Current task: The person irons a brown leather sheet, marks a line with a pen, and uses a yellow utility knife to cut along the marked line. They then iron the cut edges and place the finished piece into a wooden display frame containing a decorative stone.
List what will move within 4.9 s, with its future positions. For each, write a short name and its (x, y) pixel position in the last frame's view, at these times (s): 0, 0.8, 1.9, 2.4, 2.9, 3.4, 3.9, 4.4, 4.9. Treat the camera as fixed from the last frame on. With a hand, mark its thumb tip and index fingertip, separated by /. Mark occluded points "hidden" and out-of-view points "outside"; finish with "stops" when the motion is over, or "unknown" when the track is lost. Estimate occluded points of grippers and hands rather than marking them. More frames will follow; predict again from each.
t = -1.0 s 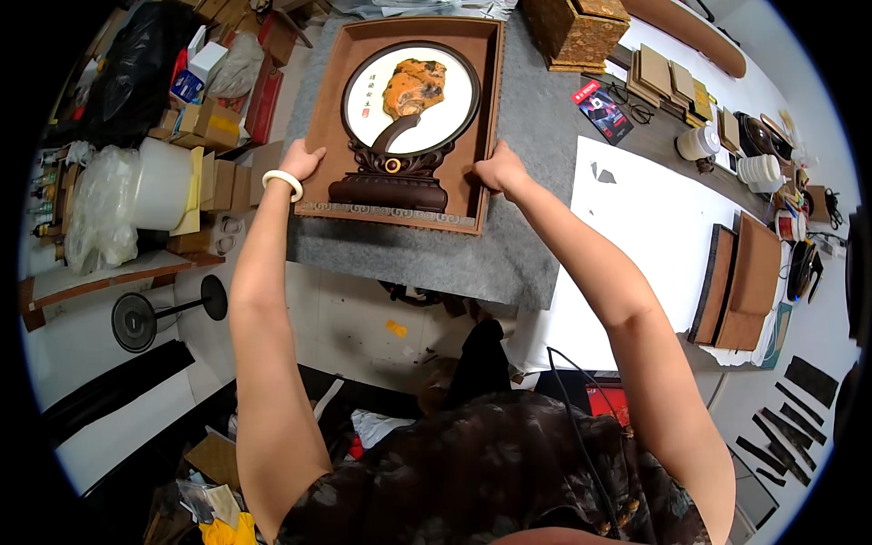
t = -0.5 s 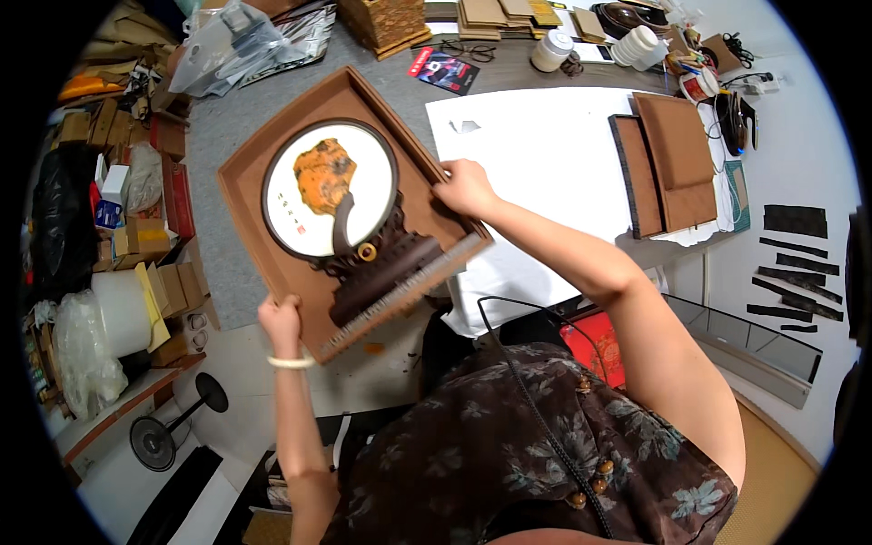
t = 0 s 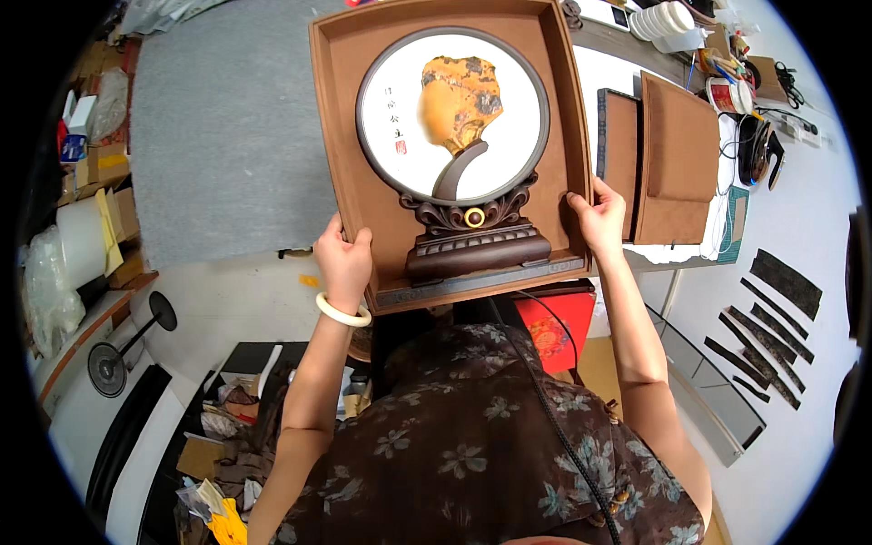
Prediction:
brown display box with decorative stone plaque: (456, 153) (477, 159) (485, 144) (486, 135) (486, 130) (481, 138) (508, 152) (508, 152) hidden
brown box lid with dark patterned face: (677, 161) (677, 161) (677, 161) (677, 161) (677, 161) (672, 157) (741, 148) (772, 181) (522, 143)
left hand: (363, 230)/(359, 211) (386, 228)/(380, 213) (373, 204)/(372, 214) (376, 201)/(373, 206) (363, 211)/(362, 211) (376, 189)/(367, 198) (372, 214)/(353, 211) (484, 152)/(484, 135) (425, 108)/(381, 91)
right hand: (573, 195)/(575, 167) (587, 210)/(592, 190) (587, 195)/(594, 179) (588, 195)/(597, 178) (588, 200)/(598, 186) (634, 181)/(640, 171) (752, 184)/(758, 185) (835, 250)/(837, 239) (646, 152)/(643, 154)

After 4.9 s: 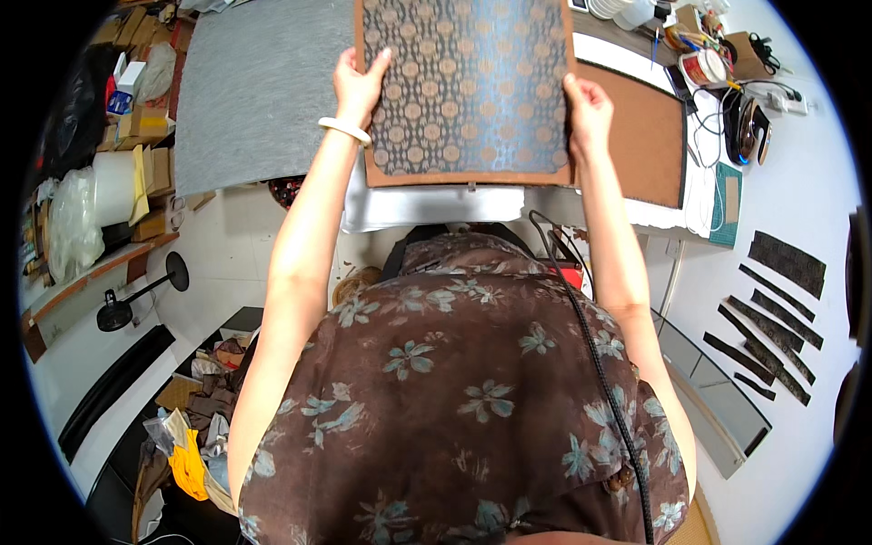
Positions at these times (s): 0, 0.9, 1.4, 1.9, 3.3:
brown box lid with dark patterned face: (467, 79) (455, 82) (452, 84) (456, 89) (456, 101)
left hand: (394, 53)/(372, 48) (397, 76)/(374, 74) (400, 77)/(373, 52) (402, 81)/(377, 56) (360, 160)/(364, 161)
right hand: (569, 78)/(572, 84) (536, 97)/(544, 107) (544, 85)/(555, 88) (521, 40)/(538, 36) (532, 173)/(546, 161)

